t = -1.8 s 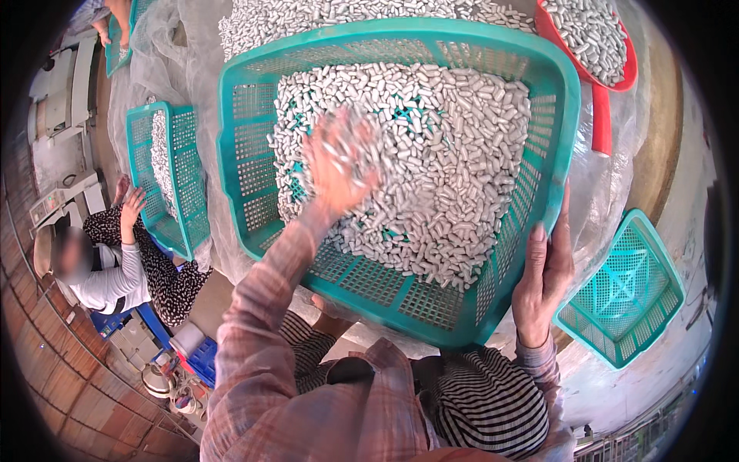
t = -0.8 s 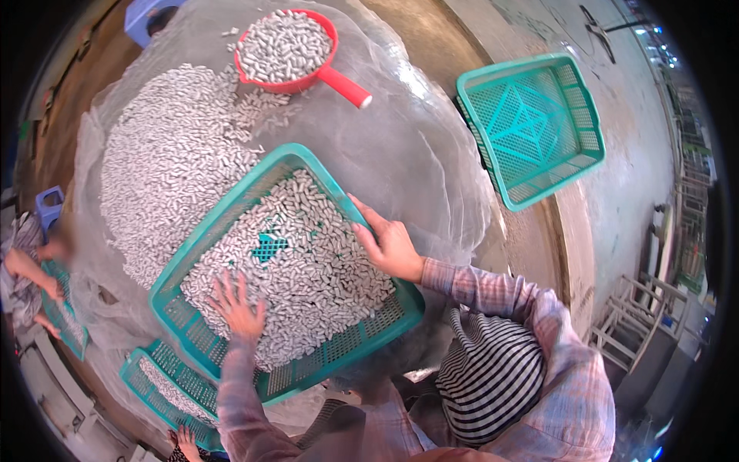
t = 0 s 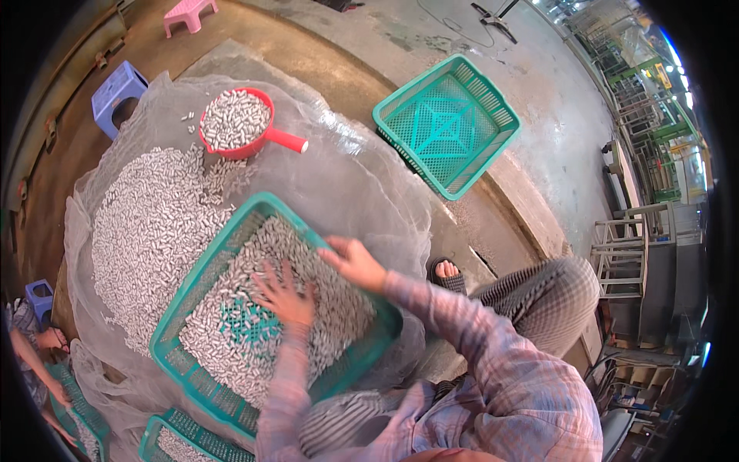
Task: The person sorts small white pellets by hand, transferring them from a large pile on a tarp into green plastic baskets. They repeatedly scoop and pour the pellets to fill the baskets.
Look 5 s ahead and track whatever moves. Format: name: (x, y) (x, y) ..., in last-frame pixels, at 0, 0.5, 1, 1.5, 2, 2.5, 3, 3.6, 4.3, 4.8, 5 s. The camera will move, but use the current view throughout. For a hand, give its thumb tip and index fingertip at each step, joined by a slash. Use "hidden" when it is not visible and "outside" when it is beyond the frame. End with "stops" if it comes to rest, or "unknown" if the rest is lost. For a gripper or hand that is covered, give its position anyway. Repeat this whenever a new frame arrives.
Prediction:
green plastic basket of white pellets: (275, 314) (274, 342) (285, 340) (285, 335) (281, 366) (279, 357) (282, 358) (277, 348) (262, 319) (244, 362) (237, 384)
left hand: (303, 290)/(279, 268) (236, 323)/(216, 316) (261, 344)/(236, 329) (303, 376)/(282, 351) (342, 351)/(327, 322) (274, 281)/(255, 277) (259, 276)/(223, 279) (261, 270)/(240, 268) (235, 382)/(204, 369) (263, 443)/(212, 423) (262, 454)/(210, 429)
right hand: (317, 255)/(314, 244) (345, 343)/(339, 293) (332, 338)/(324, 280) (331, 342)/(319, 289) (352, 315)/(346, 268) (360, 299)/(356, 255) (354, 300)/(348, 258) (349, 289)/(344, 250) (325, 219)/(312, 196) (273, 257)/(266, 227) (231, 343)/(210, 306)

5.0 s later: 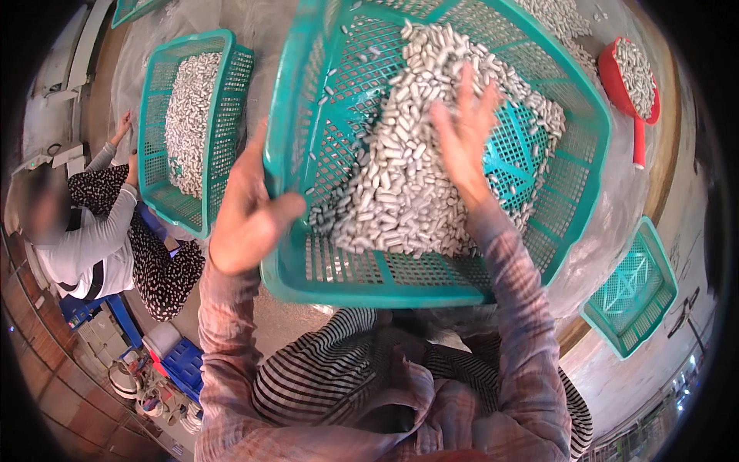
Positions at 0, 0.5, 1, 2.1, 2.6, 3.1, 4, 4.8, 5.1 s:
green plastic basket of white pellets: (430, 141) (434, 147) (415, 143) (428, 151) (419, 146) (432, 149) (418, 148) (447, 148) (460, 147)
left hand: (302, 211)/(300, 109) (297, 213)/(287, 137) (284, 214)/(274, 131) (281, 194)/(280, 117) (279, 208)/(268, 126) (280, 200)/(270, 119) (272, 198)/(265, 123) (412, 181)/(415, 136) (509, 191)/(533, 157)
right hand: (435, 110)/(474, 73) (463, 137)/(482, 99) (467, 196)/(475, 160) (457, 225)/(443, 196) (324, 180)/(311, 145) (346, 141)/(347, 96) (451, 206)/(449, 170) (576, 213)/(583, 206) (561, 230)/(568, 216)

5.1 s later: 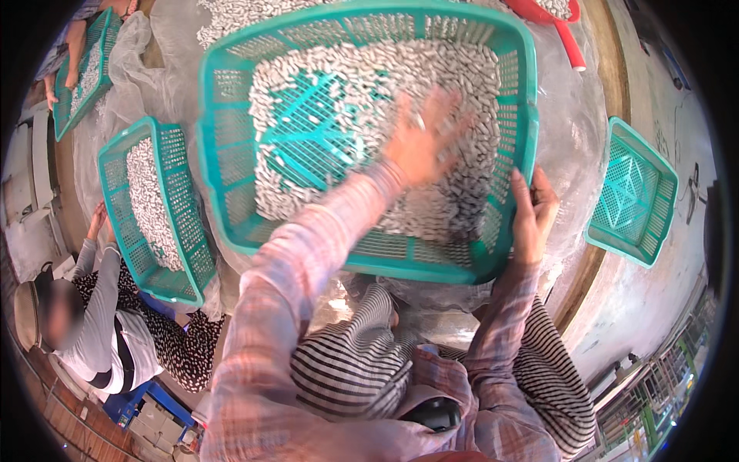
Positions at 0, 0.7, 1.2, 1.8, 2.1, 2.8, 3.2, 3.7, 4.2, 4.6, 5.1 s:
green plastic basket of white pellets: (372, 139) (404, 142) (394, 146) (407, 127) (401, 125) (383, 144) (377, 140) (363, 130) (369, 127) (388, 112) (392, 121)
left hand: (446, 156)/(455, 113) (414, 243)/(440, 201) (476, 215)/(491, 178) (449, 241)/(479, 207) (306, 89)/(289, 73) (364, 120)/(347, 81) (402, 216)/(426, 184) (331, 121)/(321, 90) (376, 194)/(394, 165) (467, 130)/(467, 92) (437, 106)/(422, 71)
right hand: (508, 172)/(512, 155) (544, 205)/(571, 156) (538, 199)/(571, 153) (546, 191)/(574, 153) (534, 188)/(561, 150) (540, 181)/(568, 148) (539, 163)/(557, 135) (508, 108)/(536, 82) (521, 90)/(531, 68) (509, 93)/(519, 72) (508, 95)/(520, 74)

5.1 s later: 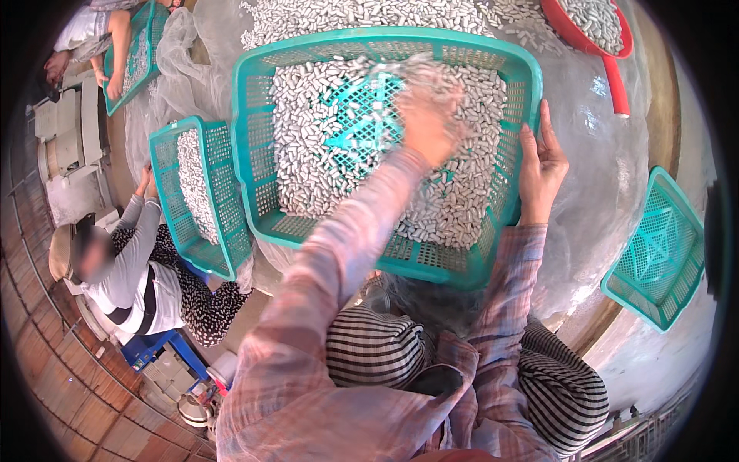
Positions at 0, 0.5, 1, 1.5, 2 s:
green plastic basket of white pellets: (388, 152) (382, 153) (388, 134) (389, 168) (389, 168)
left hand: (459, 127)/(447, 90) (330, 183)/(341, 153) (342, 240)/(351, 225) outside outside
right hand: (526, 127)/(543, 104) (527, 129)/(544, 104) (522, 145)/(538, 127) (551, 433)/(555, 417) outside

